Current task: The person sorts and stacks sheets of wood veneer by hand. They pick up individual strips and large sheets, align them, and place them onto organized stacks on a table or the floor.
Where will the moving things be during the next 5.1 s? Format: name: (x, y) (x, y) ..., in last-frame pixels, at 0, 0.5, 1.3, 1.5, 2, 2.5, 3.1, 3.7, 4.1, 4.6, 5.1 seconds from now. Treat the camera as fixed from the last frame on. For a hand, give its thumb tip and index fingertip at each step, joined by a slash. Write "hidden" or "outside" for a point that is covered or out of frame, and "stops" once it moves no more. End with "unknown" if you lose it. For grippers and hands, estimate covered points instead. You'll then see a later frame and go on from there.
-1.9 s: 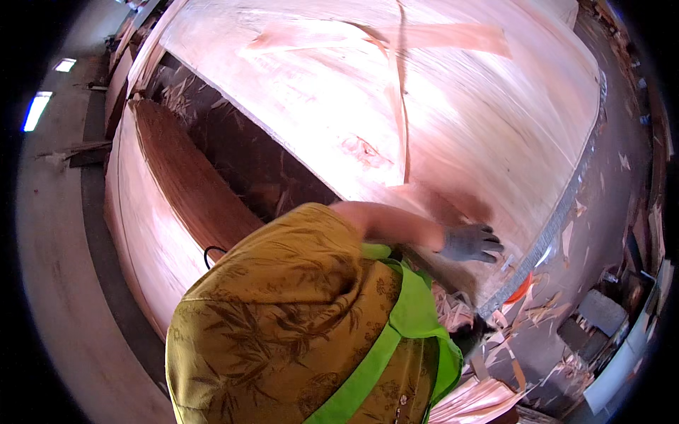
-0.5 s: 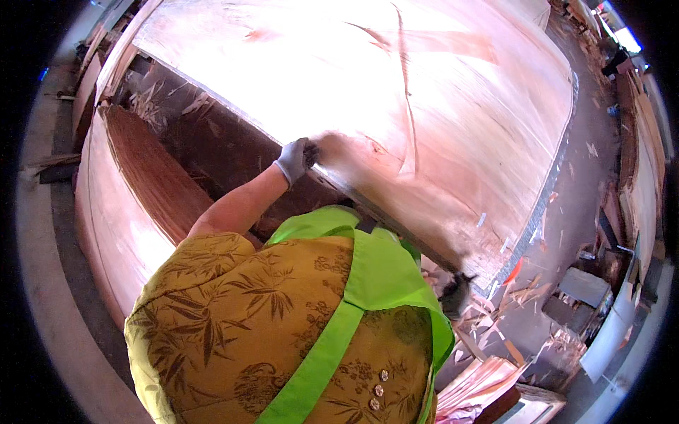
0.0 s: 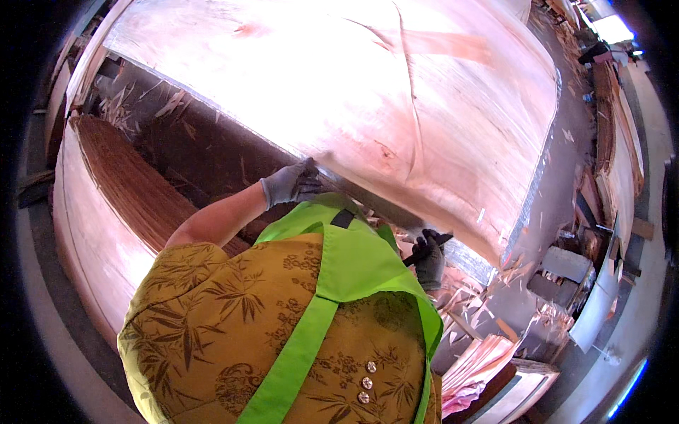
large pale veneer sheet: (355, 95) (360, 78) (366, 69) (370, 62) (352, 51) (364, 55) (350, 53) (335, 47) stops
wide pinkish veneer strip: (369, 38) (369, 38) (369, 38) (369, 38) (369, 38) (369, 38) (369, 38) (352, 57) (364, 61) (365, 64) (335, 55)
long thin veneer sliver: (412, 90) (412, 90) (412, 90) (412, 90) (412, 90) (412, 90) (412, 90) (412, 90) (413, 45) (417, 28) (386, 45)
black utility knife: (430, 246) (435, 257) (418, 228) (432, 230) (447, 253) (453, 279) (441, 250) (425, 218) (414, 145) (421, 150) (429, 196)
left hand: (309, 158)/(321, 172) (270, 101)/(278, 98) (265, 80)/(271, 79) (264, 79)/(272, 76) (258, 95)/(264, 93) (257, 113)/(264, 111) (261, 153)/(265, 155) (340, 56)/(345, 45) (389, 64)/(392, 49) (405, 65)/(400, 50) (325, 76)/(340, 58)
right hand: (424, 242)/(427, 234) (436, 248)/(435, 240) (412, 222)/(417, 205) (434, 219)/(436, 208) (453, 245)/(458, 231) (443, 263)/(455, 252) (427, 257)/(434, 247) (425, 207)/(425, 199) (405, 141)/(420, 142) (428, 134)/(427, 133) (431, 178)/(429, 177)

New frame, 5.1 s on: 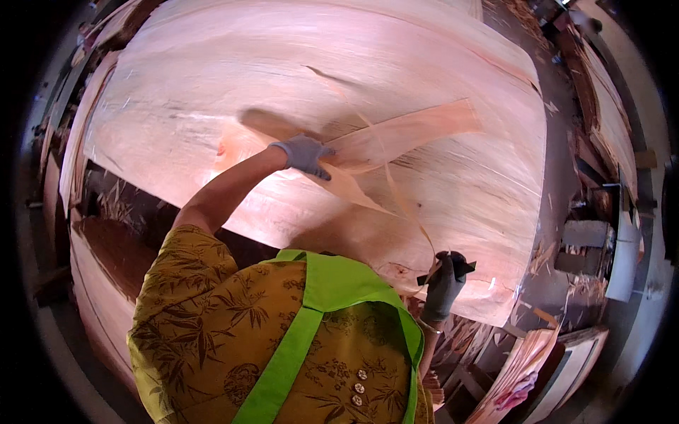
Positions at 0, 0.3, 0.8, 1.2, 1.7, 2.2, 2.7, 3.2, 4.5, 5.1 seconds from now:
wide pinkish veneer strip: (329, 156) (314, 179) (446, 219) (475, 235) (505, 209) (314, 166) (301, 148) (291, 177) (328, 155) (319, 152)
long thin veneer sliver: (384, 164) (345, 173) (541, 172) (577, 145) (397, 129) (313, 136) (250, 146) (207, 156) hidden (215, 137)
black utility knife: (448, 272) (450, 270) (435, 276) (483, 309) (482, 318) (420, 290) (408, 257) (418, 255) (449, 202) (447, 181)
left hand: (327, 181)/(333, 153) (305, 194)/(305, 186) (465, 196)/(466, 185) (435, 177)/(443, 183) (509, 111)/(511, 112) (269, 39)/outside (228, 62)/(229, 51) (237, 145)/(225, 135) (242, 61)/(232, 63) (330, 166)/(323, 144)
right hand: (446, 256)/(444, 256) (444, 264)/(446, 265) (414, 268)/(454, 248) (461, 302)/(467, 287) (467, 313)/(472, 297) (394, 276)/(393, 262) (408, 235)/(405, 241) (416, 239)/(415, 239) (444, 181)/(444, 189) (440, 161)/(441, 166)

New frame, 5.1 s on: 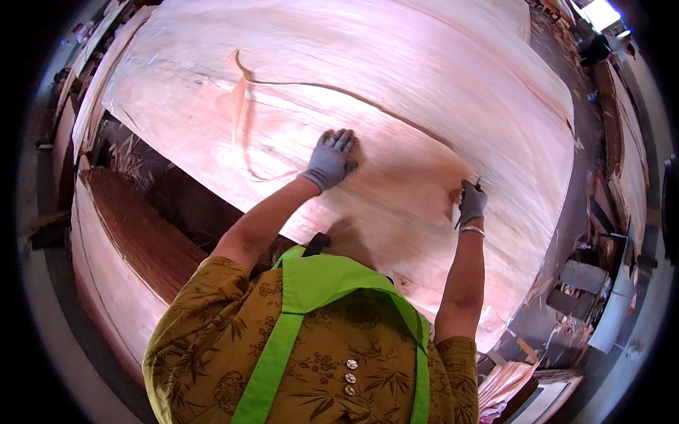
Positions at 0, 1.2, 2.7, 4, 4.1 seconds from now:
wide pinkish veneer strip: (345, 143) (330, 145) stops
black utility knife: (468, 201) (372, 116) (366, 123) (465, 194) (466, 195)
left hand: (354, 161)/(351, 137) (343, 117)/(345, 102) (350, 117)/(346, 98) (355, 139)/(366, 123) (356, 139)/(367, 123)
right hand: (466, 180)/(465, 185) (377, 120)/(385, 119) (368, 135)/(373, 124) (472, 200)/(475, 197) (474, 201)/(477, 198)

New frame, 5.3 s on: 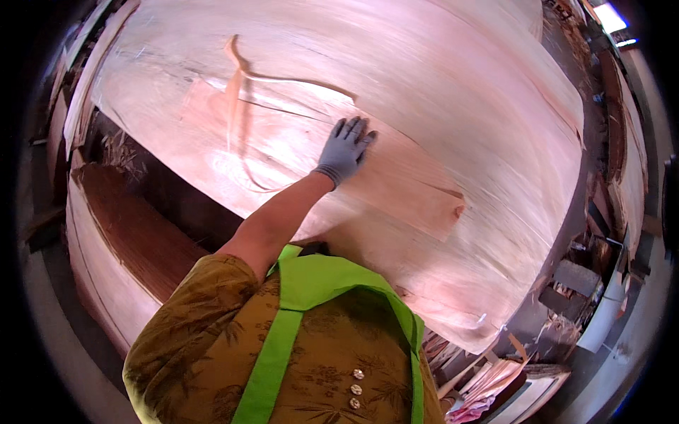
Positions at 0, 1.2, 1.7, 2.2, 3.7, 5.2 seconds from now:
wide pinkish veneer strip: (324, 143) (291, 165) (287, 165) (257, 157) (252, 135) (252, 135)
long thin veneer sliver: (233, 106) (233, 106) (212, 114) (191, 98) (179, 106) (179, 106)
black utility knife: hidden (436, 156) (439, 158) (429, 154) (523, 347) (474, 210)
small veneer patch: hidden (396, 142) (400, 142) (396, 137) (417, 162) (417, 162)
white tape strip: hidden hidden hidden hidden (506, 350) (446, 235)
left hand: (364, 147)/(375, 132) (260, 187)/(261, 185) (316, 181)/(323, 168) (288, 170)/(296, 165) (400, 276)/(412, 268) (447, 193)/(457, 189)
right hand: (478, 331)/(479, 328) (427, 170)/(433, 167) (427, 168)/(434, 167) (426, 168)/(430, 166) (523, 345)/(523, 344) (463, 204)/(457, 204)

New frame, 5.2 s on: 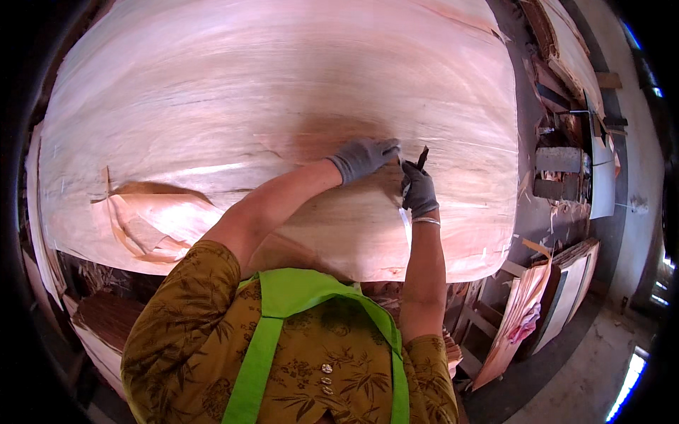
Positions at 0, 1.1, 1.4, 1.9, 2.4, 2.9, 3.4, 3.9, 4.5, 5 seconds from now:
wide pinkish veneer strip: (186, 217) (186, 217) (186, 217) (186, 217) (186, 217) (186, 217) (186, 217) (186, 217) (186, 217) (191, 162)
black utility knife: (420, 163) (428, 308) (324, 218) (296, 133) (301, 168) (352, 137) (341, 170) (377, 179) (441, 333) (341, 319)
white tape strip: (404, 201) (310, 279) (289, 240) (278, 208) (285, 195) (320, 197) (315, 203) (324, 215) (391, 294) hidden
left hand: (385, 161)/(393, 151) (354, 174)/(369, 165) (252, 175)/(257, 156) (253, 155)/(263, 136) (264, 154)/(279, 142) (288, 139)/(306, 127) (323, 149)/(337, 144) (341, 178)/(353, 174) (344, 184)/(358, 173) (152, 190)/(139, 168)
right hand: (405, 163)/(400, 165) (383, 307)/(389, 300) (304, 229)/(303, 229) (279, 138)/(277, 141) (284, 180)/(285, 183) (332, 143)/(330, 145) (321, 174)/(318, 177) (358, 184)/(353, 182) (432, 318)/(436, 308) (313, 342)/(315, 333)

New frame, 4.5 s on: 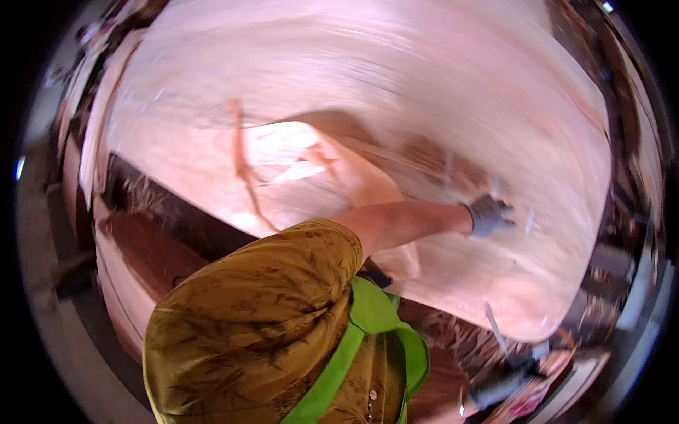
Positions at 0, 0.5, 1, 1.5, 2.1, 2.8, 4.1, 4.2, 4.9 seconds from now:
wide pinkish veneer strip: (334, 159) (330, 145) (291, 168) (161, 222) (150, 132) (196, 115) (192, 114) (193, 115) (184, 114)
long thin veneer sliver: (242, 170) (242, 170) (241, 205) (193, 296) (138, 189) (189, 158) (184, 165) stops
black utility knife: (522, 366) (461, 337) (388, 296) (323, 253) (243, 188) (296, 146) (271, 113) (284, 126) (218, 100)
left hand: (495, 226)/(507, 221) (311, 147)/(312, 118) (255, 176)/(260, 165) (103, 253)/(91, 237) (88, 154)/(87, 136) (174, 115)/(177, 101) (200, 114)/(201, 101) stops
right hand: (521, 352)/(524, 345) (407, 353)/(411, 345) (405, 340)/(414, 325) (314, 268)/(317, 248) (244, 159)/(244, 167) (289, 139)/(287, 149) (269, 117)/(279, 116) (278, 130)/(290, 132) (217, 112)/(225, 99)

